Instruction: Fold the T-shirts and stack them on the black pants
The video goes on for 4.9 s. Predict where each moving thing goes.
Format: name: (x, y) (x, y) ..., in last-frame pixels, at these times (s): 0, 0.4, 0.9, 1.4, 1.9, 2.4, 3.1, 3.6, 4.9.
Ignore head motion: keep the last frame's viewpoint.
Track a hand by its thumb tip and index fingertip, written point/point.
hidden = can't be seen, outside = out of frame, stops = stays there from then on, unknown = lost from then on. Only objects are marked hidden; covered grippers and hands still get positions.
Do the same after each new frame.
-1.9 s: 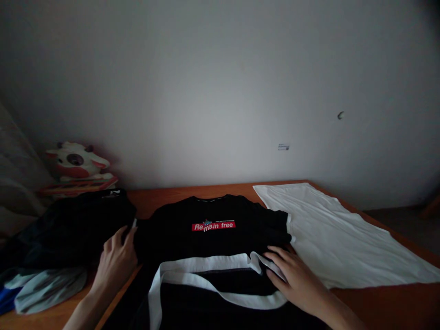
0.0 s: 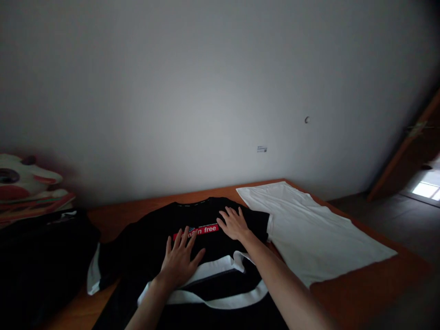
left hand: (202, 250)/(195, 231) (224, 244)/(218, 230) (259, 265)/(264, 256) (229, 232)/(213, 221) (223, 227)/(218, 220) (215, 228)/(211, 221) (231, 201)/(227, 197) (227, 197)/(223, 197) (227, 239)/(222, 226)
right hand: (219, 217)/(221, 212) (261, 213)/(270, 209) (255, 200)/(257, 199) (241, 227)/(241, 223) (246, 252)/(238, 243) (238, 263)/(237, 238) (238, 252)/(239, 243) (237, 253)/(239, 242) (244, 243)/(241, 235)

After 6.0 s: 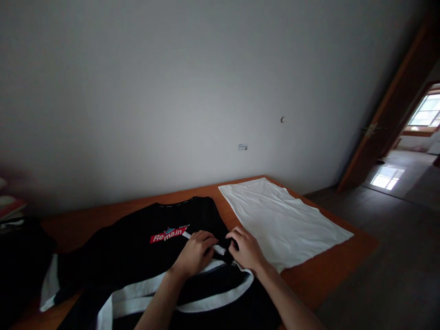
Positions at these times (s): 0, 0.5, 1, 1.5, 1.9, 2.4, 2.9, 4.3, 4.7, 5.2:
left hand: (212, 249)/(220, 242) (196, 238)/(203, 227) (193, 236)/(203, 228) (200, 238)/(202, 226) (212, 246)/(206, 229) (200, 239)/(194, 226) (199, 239)/(194, 225) (128, 264)/(133, 257) (125, 263)/(128, 257) (78, 259)/(72, 255)
right hand: (234, 243)/(225, 239) (230, 240)/(229, 240) (225, 249)/(219, 244) (227, 237)/(231, 251) (216, 214)/(211, 207) (202, 215)/(209, 205) (200, 216)/(202, 208) (192, 226)/(192, 214) (157, 246)/(157, 246) (160, 244)/(160, 244)

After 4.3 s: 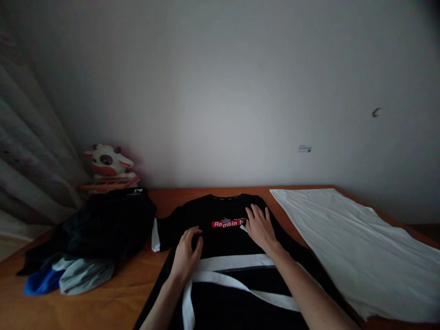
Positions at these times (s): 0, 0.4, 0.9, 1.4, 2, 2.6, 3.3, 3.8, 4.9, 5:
left hand: (200, 237)/(202, 233) (199, 235)/(200, 231) (173, 222)/(168, 217) (170, 224)/(164, 227) (188, 198)/(188, 198) (174, 255)/(174, 254) (180, 253)/(184, 238) (213, 216)/(208, 215) (206, 212)/(201, 204) (207, 211)/(204, 204)
right hand: (246, 221)/(245, 210) (219, 230)/(218, 230) (222, 229)/(221, 229) (222, 230)/(220, 230) (222, 231)/(220, 231) (222, 233)/(220, 229) (221, 235)/(219, 232) stops

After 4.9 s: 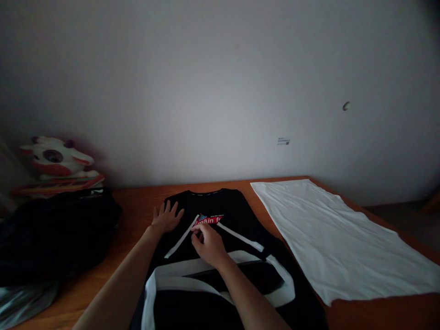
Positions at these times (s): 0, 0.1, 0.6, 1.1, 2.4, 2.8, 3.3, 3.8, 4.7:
black T-shirt with white trim and red logo: (210, 253) (209, 253) (208, 254) (208, 253) (206, 245) stops
left hand: (181, 211)/(177, 203) (183, 210)/(179, 202) (192, 217)/(184, 206) (185, 231)/(182, 219) (185, 221)/(182, 211) (186, 220)/(179, 210) stops
right hand: (194, 237)/(190, 231) (194, 237)/(190, 232) (194, 237)/(190, 236) (197, 228)/(194, 226) (224, 210)/(219, 209) (219, 213)/(217, 213) (227, 204)/(224, 198) (225, 205)/(227, 200) (230, 198)/(232, 195)

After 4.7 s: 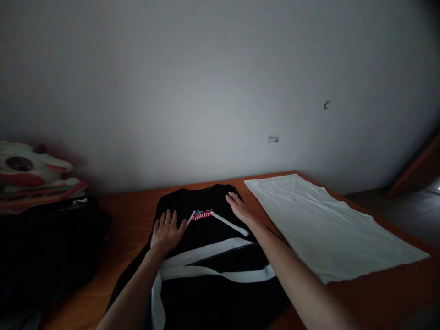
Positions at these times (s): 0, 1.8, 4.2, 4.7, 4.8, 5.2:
black T-shirt with white trim and red logo: (206, 247) (210, 258) (203, 277) stops
left hand: (183, 222)/(174, 212) outside/(134, 322) unknown
right hand: (226, 196)/(228, 194) (292, 273)/(283, 254) (313, 304)/(281, 289) (320, 276)/(331, 277) (323, 280)/(330, 281) (305, 286)/(305, 284)

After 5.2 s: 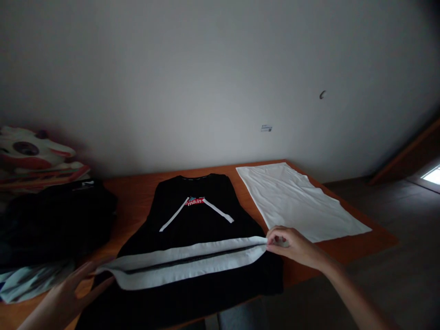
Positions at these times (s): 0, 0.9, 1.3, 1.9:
right hand: (267, 248)/(268, 248) (257, 235)/(262, 240) (270, 243)/(261, 235) (263, 266)/(262, 259)

